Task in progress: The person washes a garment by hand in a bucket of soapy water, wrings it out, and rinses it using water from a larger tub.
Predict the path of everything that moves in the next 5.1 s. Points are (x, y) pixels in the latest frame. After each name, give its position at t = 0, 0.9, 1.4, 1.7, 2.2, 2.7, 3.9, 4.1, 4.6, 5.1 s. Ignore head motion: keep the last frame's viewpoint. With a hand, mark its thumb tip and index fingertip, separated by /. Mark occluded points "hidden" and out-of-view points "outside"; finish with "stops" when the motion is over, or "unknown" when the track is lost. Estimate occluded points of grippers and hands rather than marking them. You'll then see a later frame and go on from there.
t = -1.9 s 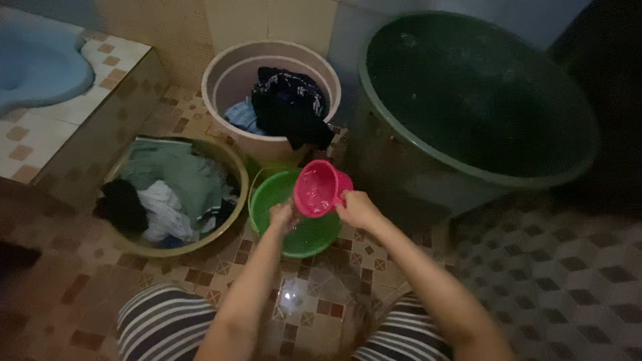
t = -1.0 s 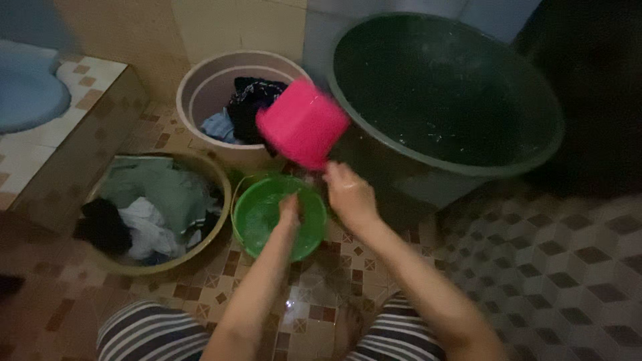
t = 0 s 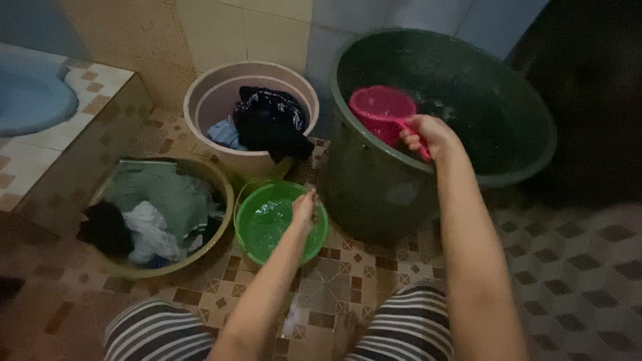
pink plastic water dipper: (384, 113) (292, 172) (308, 192) (304, 187) (302, 122) (388, 77) (416, 82) stops
black garment: (274, 134) (274, 134) (274, 134) (274, 134) (274, 134) (274, 134) (255, 185) (269, 202) (276, 218) (276, 194)
left hand: (313, 190)/(316, 198) (273, 206)/(277, 210) (279, 218)/(284, 222) (282, 210)/(288, 214) (296, 184)/(298, 193) (281, 185)/(287, 190) (226, 193)/(247, 184) (259, 195)/(256, 197) (278, 227)/(270, 224) (298, 190)/(290, 185)
right hand: (411, 121)/(403, 126) (326, 186)/(329, 194) (325, 212)/(332, 208) (322, 216)/(329, 209) (337, 174)/(341, 173) (371, 106)/(383, 89) (294, 201)/(293, 184) (295, 221)/(298, 204) (295, 255)/(300, 248) (292, 214)/(292, 190)

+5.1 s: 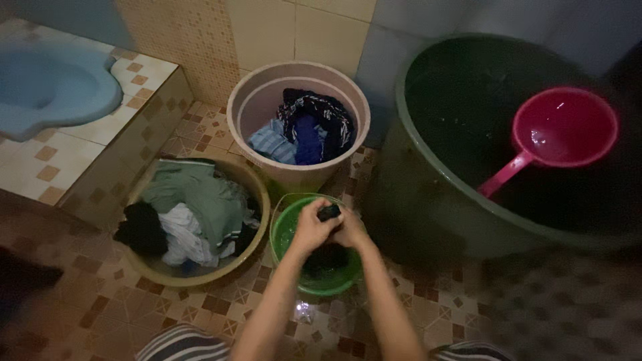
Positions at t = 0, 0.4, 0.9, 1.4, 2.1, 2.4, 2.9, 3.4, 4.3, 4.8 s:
black garment: (327, 244) (335, 230) (319, 245) (312, 243) (310, 230) (314, 252) (314, 233) (326, 230) (323, 237) (321, 245)
left hand: (341, 219)/(332, 211) (326, 225)/(316, 200) (312, 263)/(311, 252) (314, 268)/(307, 247) (302, 217)/(308, 206) (293, 216)/(279, 219) (317, 250)/(304, 229) (325, 214)/(304, 200) (308, 252)/(308, 234) (295, 243)/(296, 241)
right hand: (329, 237)/(330, 209) (351, 202)/(349, 194) (327, 261)/(326, 249) (330, 241)/(334, 228) (373, 167)/(367, 153) (344, 221)/(342, 208) (329, 276)/(329, 261) (327, 217)/(325, 211) (331, 252)/(328, 232) (322, 257)/(329, 242)

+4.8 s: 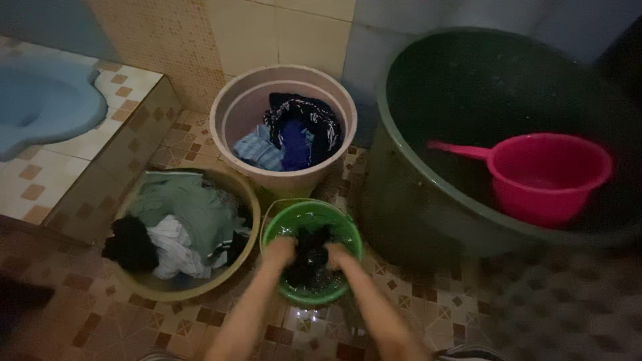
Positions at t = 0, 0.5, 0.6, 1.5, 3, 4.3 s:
black garment: (309, 254) (312, 238) (316, 232) (295, 203) (305, 230) (311, 257)
left hand: (288, 249)/(289, 247) (328, 228)/(301, 191) (330, 203)/(315, 177) (263, 181)/(250, 165) (317, 241)/(309, 225) (314, 287)/(310, 251)
right hand: (316, 263)/(323, 246) (315, 186)/(321, 178) (316, 181)/(326, 176) (308, 176)/(322, 139) (301, 220)/(295, 199) (317, 266)/(313, 235)

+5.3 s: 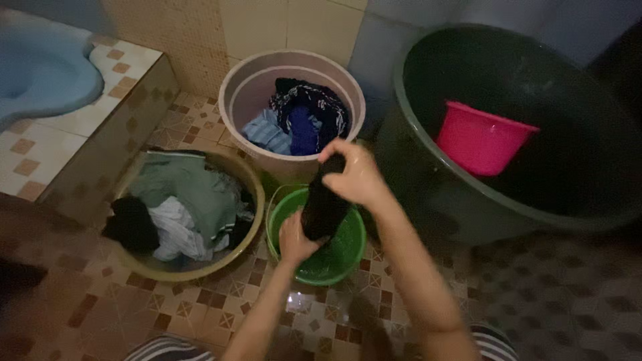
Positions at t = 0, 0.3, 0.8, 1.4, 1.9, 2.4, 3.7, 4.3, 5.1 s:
black garment: (325, 204) (317, 235) (315, 243) (333, 186) (311, 213) (321, 221) (312, 193) (312, 192) (293, 216)
left hand: (328, 236)/(306, 208) (312, 248)/(293, 214) (320, 264)/(304, 234) (344, 222)/(324, 168) (303, 206)/(317, 209) (334, 226)/(329, 211) (304, 180)/(313, 192) (344, 223)/(339, 205) (343, 197)/(334, 193)
right hand: (330, 178)/(327, 161) (321, 229)/(314, 216) (321, 253)/(317, 241) (343, 146)/(346, 124) (343, 189)/(342, 164) (346, 196)/(340, 189) (310, 224)/(314, 204) (314, 193)/(317, 179) (324, 219)/(319, 199)

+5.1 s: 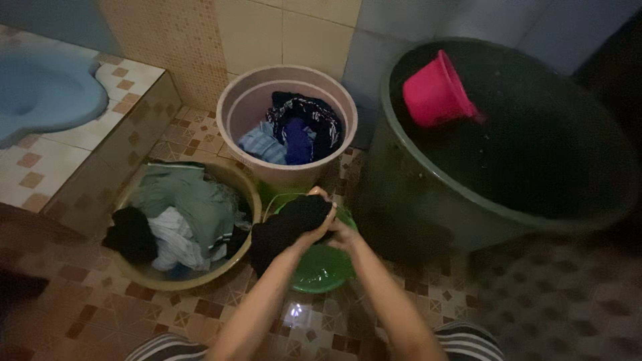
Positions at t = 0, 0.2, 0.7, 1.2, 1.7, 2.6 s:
black garment: (291, 227) (297, 226) (301, 221) (307, 233) (306, 216) (317, 144)
left hand: (337, 206)/(328, 202) (341, 204)/(336, 198) (340, 202)/(337, 191) (340, 209)/(340, 202) (350, 194)/(339, 180) (296, 154)/(277, 138)
right hand: (322, 229)/(318, 210) (333, 211)/(324, 199) (346, 176)/(329, 179) (355, 184)/(321, 188) (348, 184)/(331, 185) (343, 140)/(351, 136)

